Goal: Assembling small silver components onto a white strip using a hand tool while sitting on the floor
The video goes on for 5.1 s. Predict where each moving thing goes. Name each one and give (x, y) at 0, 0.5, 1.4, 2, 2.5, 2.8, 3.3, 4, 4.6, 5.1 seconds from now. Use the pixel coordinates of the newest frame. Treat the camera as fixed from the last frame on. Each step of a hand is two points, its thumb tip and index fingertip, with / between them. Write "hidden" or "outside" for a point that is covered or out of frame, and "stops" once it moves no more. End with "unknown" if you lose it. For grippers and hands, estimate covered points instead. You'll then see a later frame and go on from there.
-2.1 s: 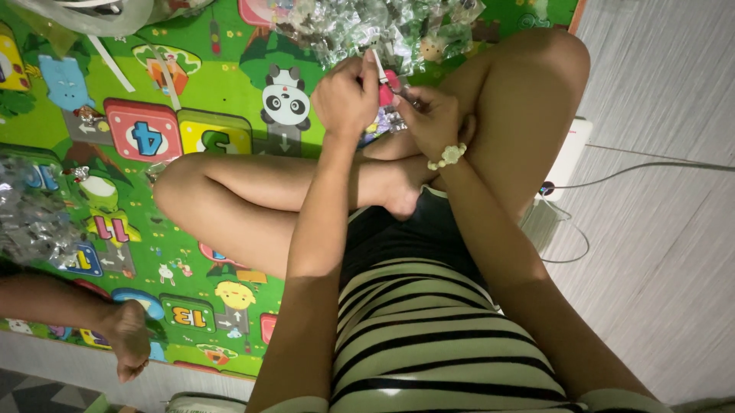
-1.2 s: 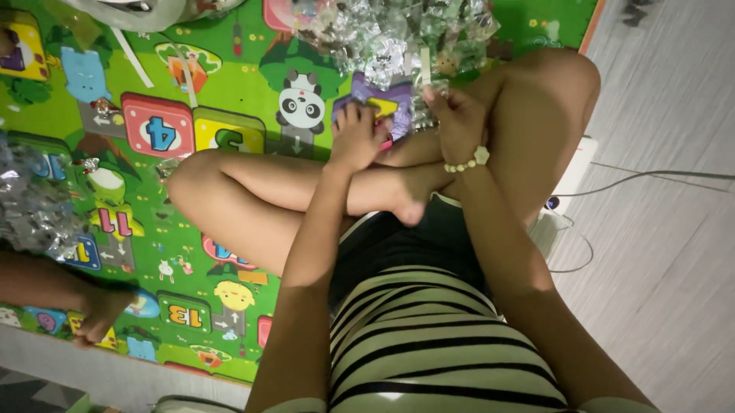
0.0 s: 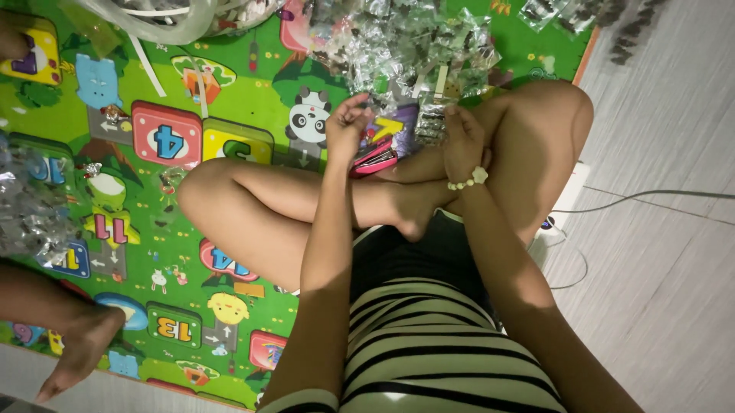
white strip with attached silver packets: (434, 111) (433, 113) (426, 123) (426, 125) (423, 126) (423, 128) (419, 135) (421, 135) stops
small silver packet: (365, 111) (415, 115) (417, 114) (427, 110) (421, 120) (424, 119) (422, 125) (425, 124) (428, 123) (430, 118)
left hand: (374, 113)/(368, 95) (418, 122)/(412, 108) (422, 114)/(417, 109) (423, 102)/(414, 92) (426, 114)/(429, 108) (424, 112)/(428, 110) (425, 111)/(424, 114) (424, 111)/(422, 117) (426, 109)/(425, 113) (430, 107)/(428, 113)
right hand: (451, 106)/(445, 107) (439, 104)/(435, 104) (428, 114)/(430, 123) (428, 118)/(430, 124) (423, 117)/(427, 116) (426, 117)/(430, 120) (420, 127)/(421, 129) (428, 123)/(427, 130) (423, 125)/(425, 128) (426, 121)/(431, 135)

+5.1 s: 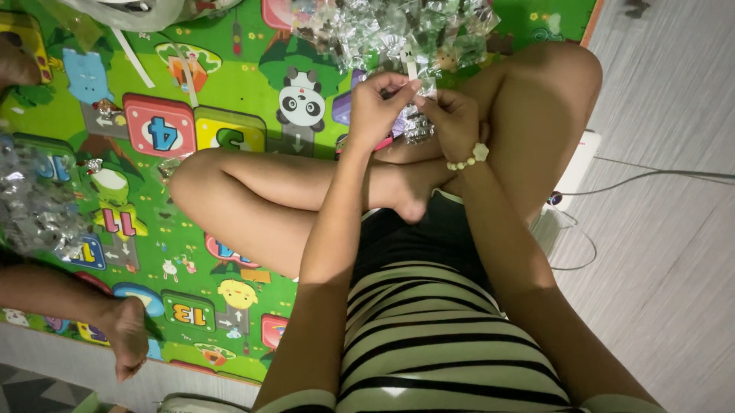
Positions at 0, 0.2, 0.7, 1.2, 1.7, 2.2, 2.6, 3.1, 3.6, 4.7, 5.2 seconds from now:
pink stapler: (382, 142) (382, 142) (382, 142) (382, 142) (382, 142) (382, 138) (371, 127) (353, 108) (399, 95) (404, 96) (376, 94)
left hand: (419, 82)/(417, 88) (418, 81)/(416, 85) (418, 80)/(418, 91) (418, 79)/(415, 88) (390, 106)/(388, 89) (380, 152)/(370, 117) (384, 125)/(362, 87) (311, 80)/(365, 88) (397, 60)/(382, 97) (386, 70)/(380, 85) (360, 75)/(361, 90)
right hand: (417, 96)/(424, 112) (416, 96)/(418, 101) (413, 97)/(419, 103) (412, 96)/(417, 101) (414, 96)/(415, 96) (412, 98)/(416, 94) (415, 99)/(420, 96) (416, 97)/(415, 97) (412, 97)/(412, 96) (402, 115)/(407, 111) (408, 114)/(408, 92)

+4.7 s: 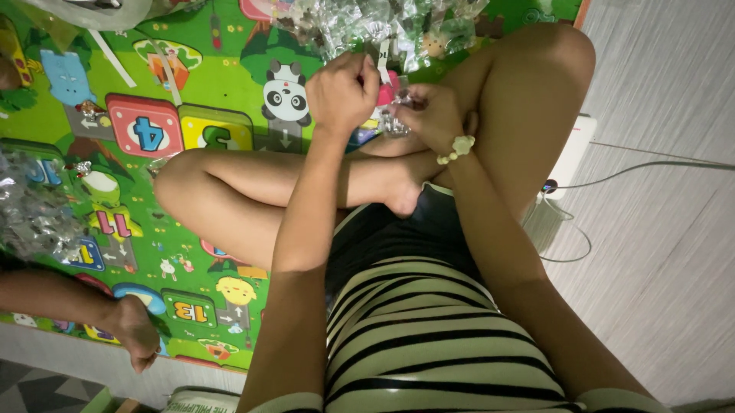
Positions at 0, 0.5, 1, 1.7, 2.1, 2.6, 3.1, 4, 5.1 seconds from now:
pink stapler: (387, 87) (359, 86) (361, 136) stops
white strip with attached silver packets: (394, 101) (396, 103) (397, 113) (394, 114) (391, 110) (397, 114) (401, 120) (400, 93) (404, 104)
small silver packet: hidden hidden hidden hidden hidden hidden hidden (360, 82) (383, 117)
left hand: (367, 61)/(363, 76) (340, 67)/(344, 82) (390, 94)/(392, 91) (391, 88)/(389, 95) (381, 79)/(381, 90) (382, 82)/(382, 82) (389, 81)/(388, 92) (363, 83)/(362, 77) (386, 131)/(392, 96)
right hand: (388, 106)/(392, 102) (393, 105)/(392, 82) (391, 98)/(390, 99) (387, 104)/(387, 103) (388, 107)/(397, 116) (407, 94)/(368, 108) (398, 91)/(384, 109) (403, 73)/(400, 65) (396, 87)/(406, 63)

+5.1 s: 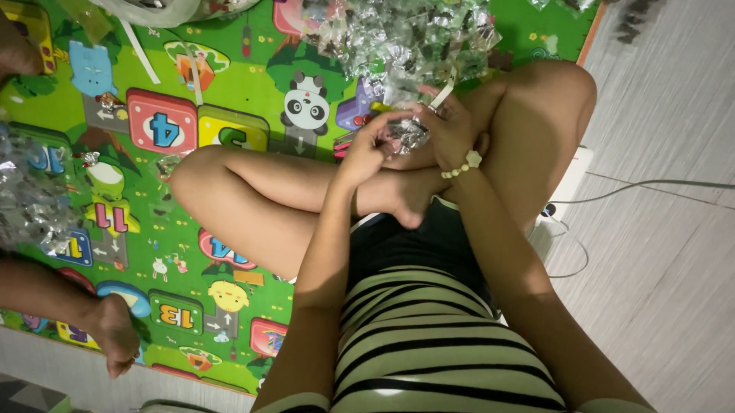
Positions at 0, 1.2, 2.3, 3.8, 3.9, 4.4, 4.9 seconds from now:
pink stapler: (346, 145) (346, 145) (346, 145) (346, 145) (346, 145) (346, 145) (377, 139)
white strip with attached silver packets: (420, 120) (413, 122) (408, 137) (408, 134) stops
small silver packet: (401, 130) (401, 123) (404, 129) (408, 120) (409, 119) stops
left hand: (402, 143)/(411, 111) (401, 125)/(391, 118) (404, 118)/(401, 111) (408, 107)/(404, 107) (408, 106)/(404, 106) (407, 105)/(402, 105) (373, 150)/(366, 105)
right hand: (414, 104)/(425, 84) (408, 111)/(408, 115) (403, 125)/(403, 132) (401, 124)/(405, 123) (402, 123)/(407, 123) (402, 124)/(407, 124) (411, 120)/(413, 120)

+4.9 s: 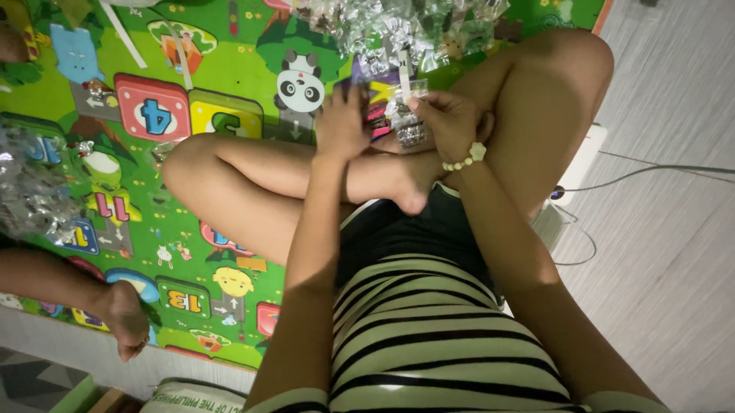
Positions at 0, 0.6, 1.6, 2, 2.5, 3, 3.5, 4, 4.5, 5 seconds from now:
pink stapler: (376, 122) (341, 81) (399, 89) (401, 88) (372, 93) (336, 136) stops
white strip with attached silver packets: (408, 111) (410, 106) (406, 107) (406, 108) (412, 103) (422, 103) (422, 103) (413, 112) stops
small silver packet: hidden hidden hidden hidden hidden (364, 69) (368, 73) (413, 100) stops
left hand: (372, 133)/(363, 84) (326, 69)/(351, 61) (391, 51)/(377, 97) (386, 54)/(384, 87) (358, 70)/(355, 89) (364, 76)/(367, 77) (372, 66)/(374, 69) (400, 100)/(397, 89) (411, 101)/(402, 93) (400, 88)/(406, 84)
right hand: (411, 100)/(413, 100) (412, 96)/(413, 93) (404, 98)/(405, 93) (404, 100)/(403, 95) (415, 92)/(420, 95) (425, 84)/(427, 93) (423, 82)/(424, 82) (428, 77)/(424, 81) (419, 88)/(417, 88) (415, 90)/(410, 89)

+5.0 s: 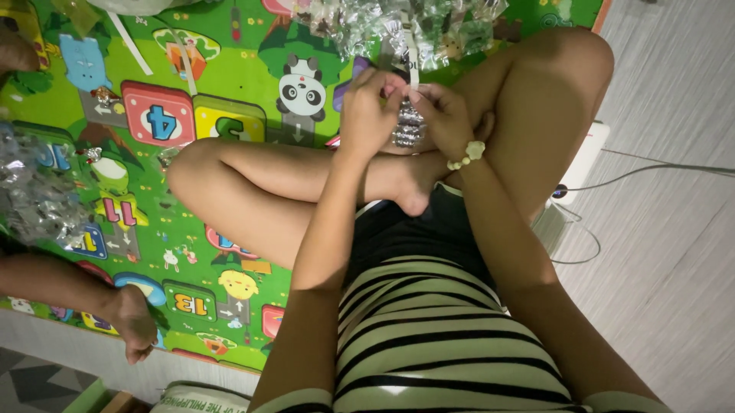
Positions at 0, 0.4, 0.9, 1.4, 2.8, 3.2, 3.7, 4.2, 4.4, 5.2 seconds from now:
pink stapler: (334, 141) (334, 141) (334, 141) (334, 141) (354, 120) (355, 105) (388, 95) (394, 86) (397, 86) (404, 85)
left hand: (396, 91)/(402, 88) (404, 90)/(401, 92) (415, 85)/(415, 87) (412, 82)/(414, 83) (359, 97)/(364, 104) (343, 68)/(371, 77) (398, 63)/(375, 98) (395, 64)/(379, 86) stops

